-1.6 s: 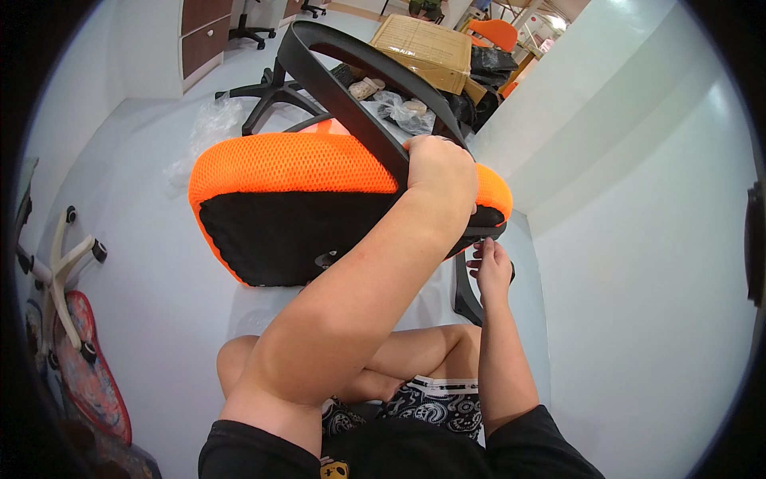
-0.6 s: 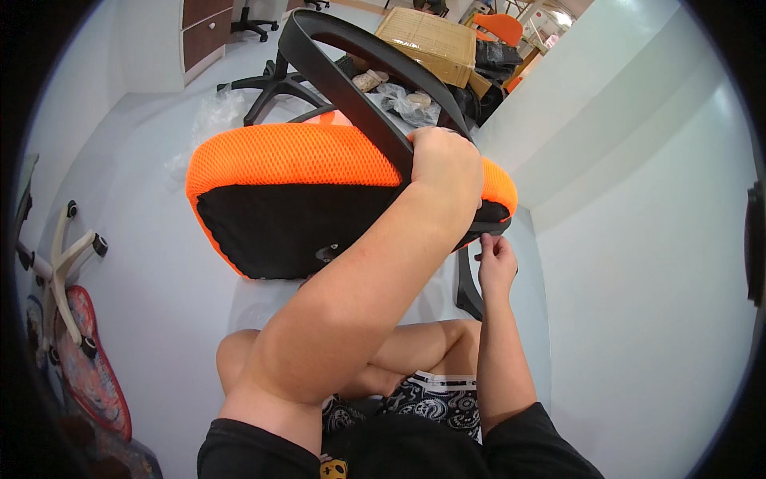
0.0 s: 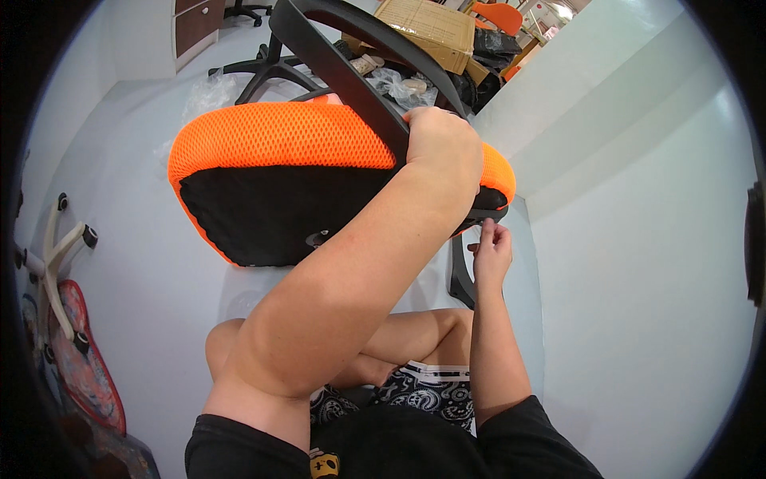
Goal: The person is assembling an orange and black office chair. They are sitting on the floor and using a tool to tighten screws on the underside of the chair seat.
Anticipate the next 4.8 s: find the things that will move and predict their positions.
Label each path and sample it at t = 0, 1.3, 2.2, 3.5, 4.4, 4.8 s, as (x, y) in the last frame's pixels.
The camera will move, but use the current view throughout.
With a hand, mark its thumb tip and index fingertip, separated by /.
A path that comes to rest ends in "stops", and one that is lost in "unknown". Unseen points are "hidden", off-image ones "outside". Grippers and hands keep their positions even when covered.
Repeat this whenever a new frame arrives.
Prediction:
orange and black chair seat: (333, 186) (334, 183) (333, 183) (340, 186) (350, 173) (361, 189)
black plastic loop armrest: (385, 105) (384, 103) (383, 102) (389, 103) (429, 114) (448, 165)
silver screw: (487, 220) (481, 221) (480, 220) (494, 219) (436, 277) (436, 277)
left hand: (466, 189)/(442, 148) (466, 188)/(443, 147) (467, 187)/(442, 148) (462, 192)/(444, 149) (463, 166)/(437, 122) (451, 149)/(416, 121)
right hand: (479, 222)/(482, 232) (484, 218)/(477, 231) (486, 218)/(476, 231) (476, 221)/(479, 231) (429, 274)/(429, 274) (371, 310)/(369, 297)

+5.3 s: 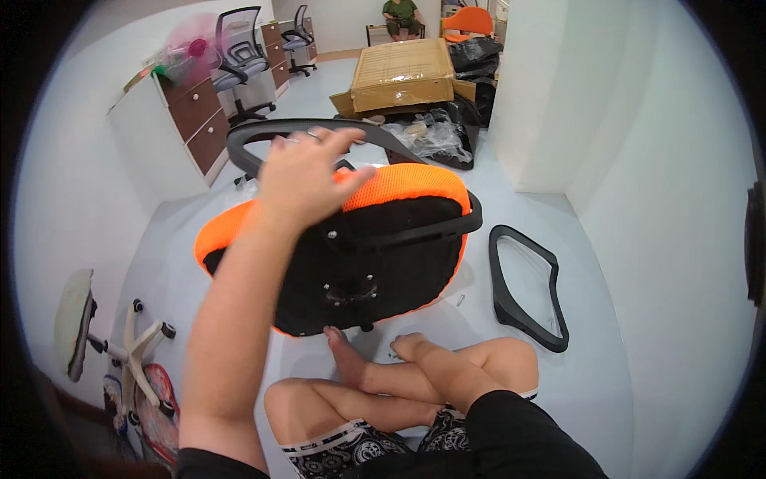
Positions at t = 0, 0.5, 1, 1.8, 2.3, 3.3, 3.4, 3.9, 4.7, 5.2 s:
orange and black chair seat: (341, 249) (332, 259) (322, 256) (323, 256) (323, 257) (316, 260) (315, 259) (312, 261) (315, 261) (317, 257)
black plastic loop armrest: (353, 180) (343, 187) (334, 191) (338, 191) (339, 192) (339, 194) (338, 193) (335, 193) (342, 193) (338, 188)
silver Allen key: (394, 354) (369, 270) (354, 248) (354, 246) (354, 246) (358, 244) (359, 244) (360, 244) (348, 247) (318, 266)
silver screw: (332, 235) (332, 235) (332, 235) (336, 243) (336, 243) (333, 246) (334, 247) (332, 248) (321, 258) (322, 257)
left hand: (366, 175)/(350, 139) (314, 236)/(276, 180) (318, 241)/(272, 199) (335, 255)/(272, 198) (332, 254)/(273, 202) (344, 252)/(279, 209) (343, 253)/(277, 209) (345, 251)/(275, 203) (323, 239)/(273, 198) (312, 246)/(281, 198)
right hand: (398, 352)/(396, 350) (373, 293)/(372, 281) (354, 261)/(355, 256) (351, 257)/(351, 253) (347, 255)/(342, 257) (354, 265)/(360, 251) (350, 265)/(359, 249) (359, 261)/(361, 250) (370, 227)/(360, 224) (342, 272)/(336, 266)

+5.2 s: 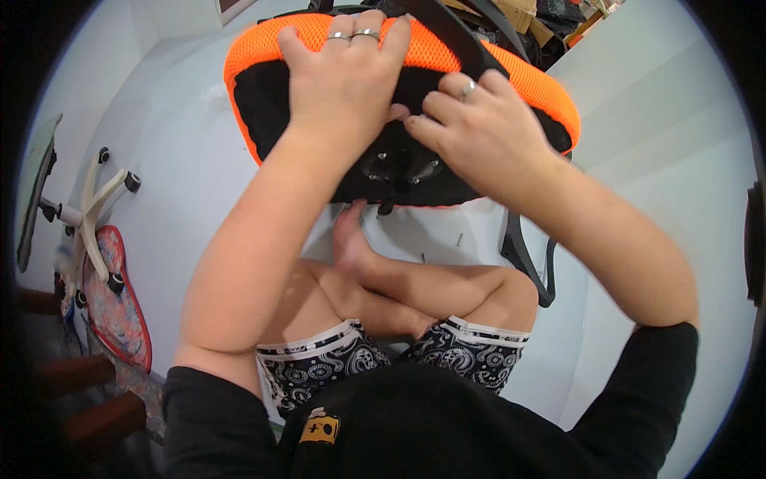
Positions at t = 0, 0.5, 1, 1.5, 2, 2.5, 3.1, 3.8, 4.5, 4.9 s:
orange and black chair seat: (399, 110) (405, 112) (411, 118) (411, 120) (410, 119) (415, 121) (411, 117) (412, 121) stops
black plastic loop armrest: (469, 48) (471, 56) (472, 58) (473, 62) (474, 62) (474, 63) (472, 63) (472, 67) stops
silver Allen key: (414, 119) (449, 122) (442, 128) (470, 102) (450, 133) (456, 135) (442, 118) (468, 141) (443, 146) (481, 143)
silver screw: (462, 108) (459, 109) (453, 114) (455, 117) (456, 119) (451, 119) (460, 123) (454, 124) (453, 128) (456, 132)
left hand: (390, 96)/(392, 23) (379, 101)/(393, 23) (381, 103)/(393, 31) (380, 109)/(394, 33) (381, 106)/(394, 34) (380, 107)/(434, 14) (377, 109)/(449, 26) (464, 42)/(420, 0) (453, 47)/(409, 16) (461, 49)/(418, 17)
right hand: (438, 138)/(430, 129) (409, 170)/(413, 134) (429, 129)/(420, 125) (461, 104)/(467, 106) (410, 153)/(425, 114) (473, 164)/(459, 148) (427, 150)/(430, 115) (489, 145)/(482, 143) (426, 162)/(400, 138) (484, 144)/(480, 136)

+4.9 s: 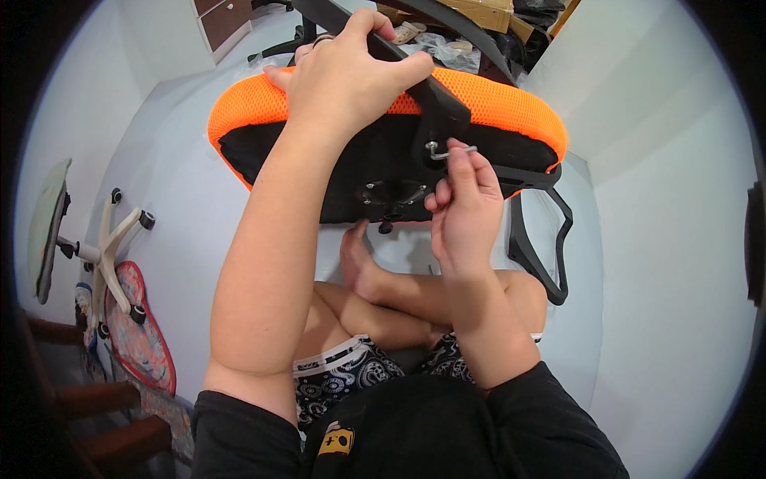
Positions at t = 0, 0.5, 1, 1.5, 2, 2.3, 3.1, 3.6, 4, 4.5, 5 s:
orange and black chair seat: (384, 145) (384, 147) (385, 145) (383, 134) stops
black plastic loop armrest: (436, 86) (435, 88) (437, 86) (423, 54) stops
silver screw: (431, 146) (432, 149) (430, 142) (427, 118) (427, 113) (426, 116) (431, 125) stops
left hand: (419, 67)/(377, 43) (418, 69)/(376, 41) (431, 70)/(380, 41) (428, 47)/(384, 24) (422, 44)/(387, 23) (428, 45)/(391, 26) (431, 51)/(391, 28) (428, 54)/(389, 31) (428, 54)/(389, 31) (428, 54)/(390, 27) (434, 57)/(394, 30)
right hand: (455, 155)/(450, 147) (411, 204)/(405, 182) (419, 146)/(437, 147) (429, 124)/(438, 121) (422, 129)/(430, 117) (426, 129)/(427, 114) (428, 138)/(418, 129) (425, 135)/(438, 124) (429, 135)/(437, 125) (419, 145)/(420, 136) (437, 132)/(436, 121)

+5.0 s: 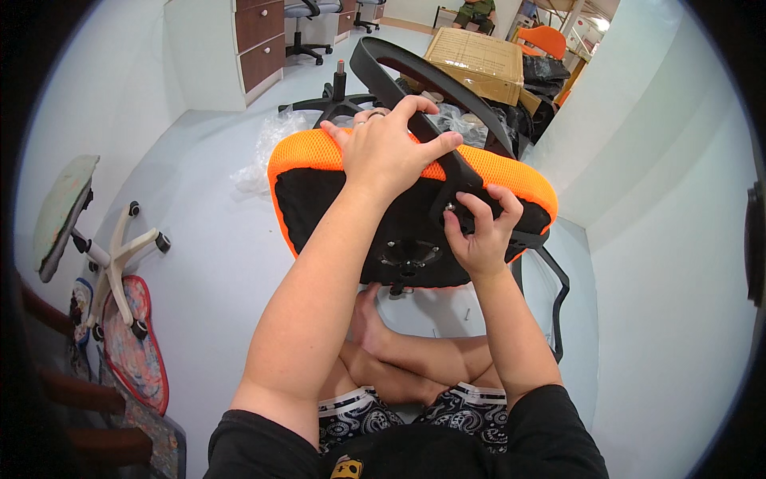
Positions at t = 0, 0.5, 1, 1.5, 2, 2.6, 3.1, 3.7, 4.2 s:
left hand: (458, 146)/(425, 115) (456, 145)/(423, 115) (458, 143)/(427, 112) (456, 144)/(424, 113) (459, 143)/(425, 114) (462, 148)/(429, 109) (457, 139)/(429, 103) (455, 151)/(424, 119) (442, 133)/(418, 102)

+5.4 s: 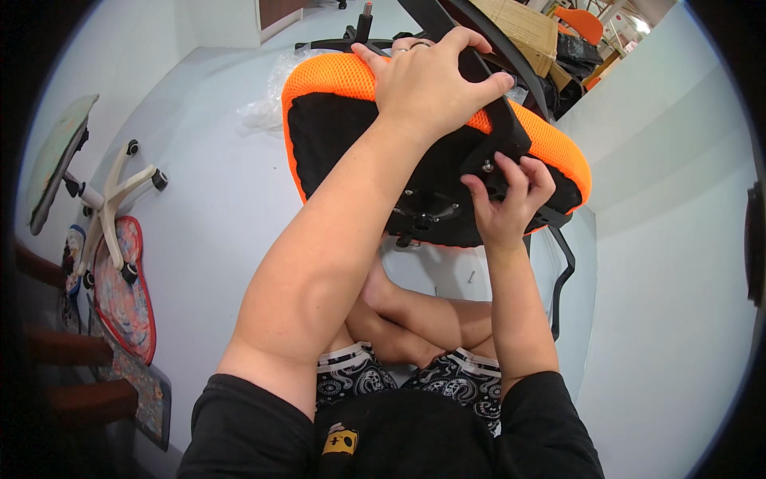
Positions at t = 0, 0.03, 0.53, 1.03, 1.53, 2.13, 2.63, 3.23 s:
orange and black chair seat: (429, 153) (429, 153) (431, 148) (431, 148) (432, 148) (480, 174) (459, 202) (239, 140)
black plastic loop armrest: (487, 96) (487, 96) (488, 92) (488, 92) (490, 98) (529, 125) (526, 153) (563, 196)
silver screw: (487, 168) (487, 166) (486, 162) (488, 165) (493, 168) (530, 253) hidden hidden
left hand: (504, 87)/(474, 47) (504, 86)/(474, 46) (502, 83)/(473, 43) (502, 84)/(473, 48) (508, 89)/(472, 54) (508, 107)/(489, 70) (423, 218)/(482, 130) (153, 116)/(131, 100)
right hand: (483, 172)/(486, 160) (485, 170)/(487, 157) (478, 167)/(491, 160) (486, 171)/(484, 165) (493, 178)/(490, 170) (562, 240)/(536, 238) (607, 266)/(592, 266) (649, 312)/(638, 315)

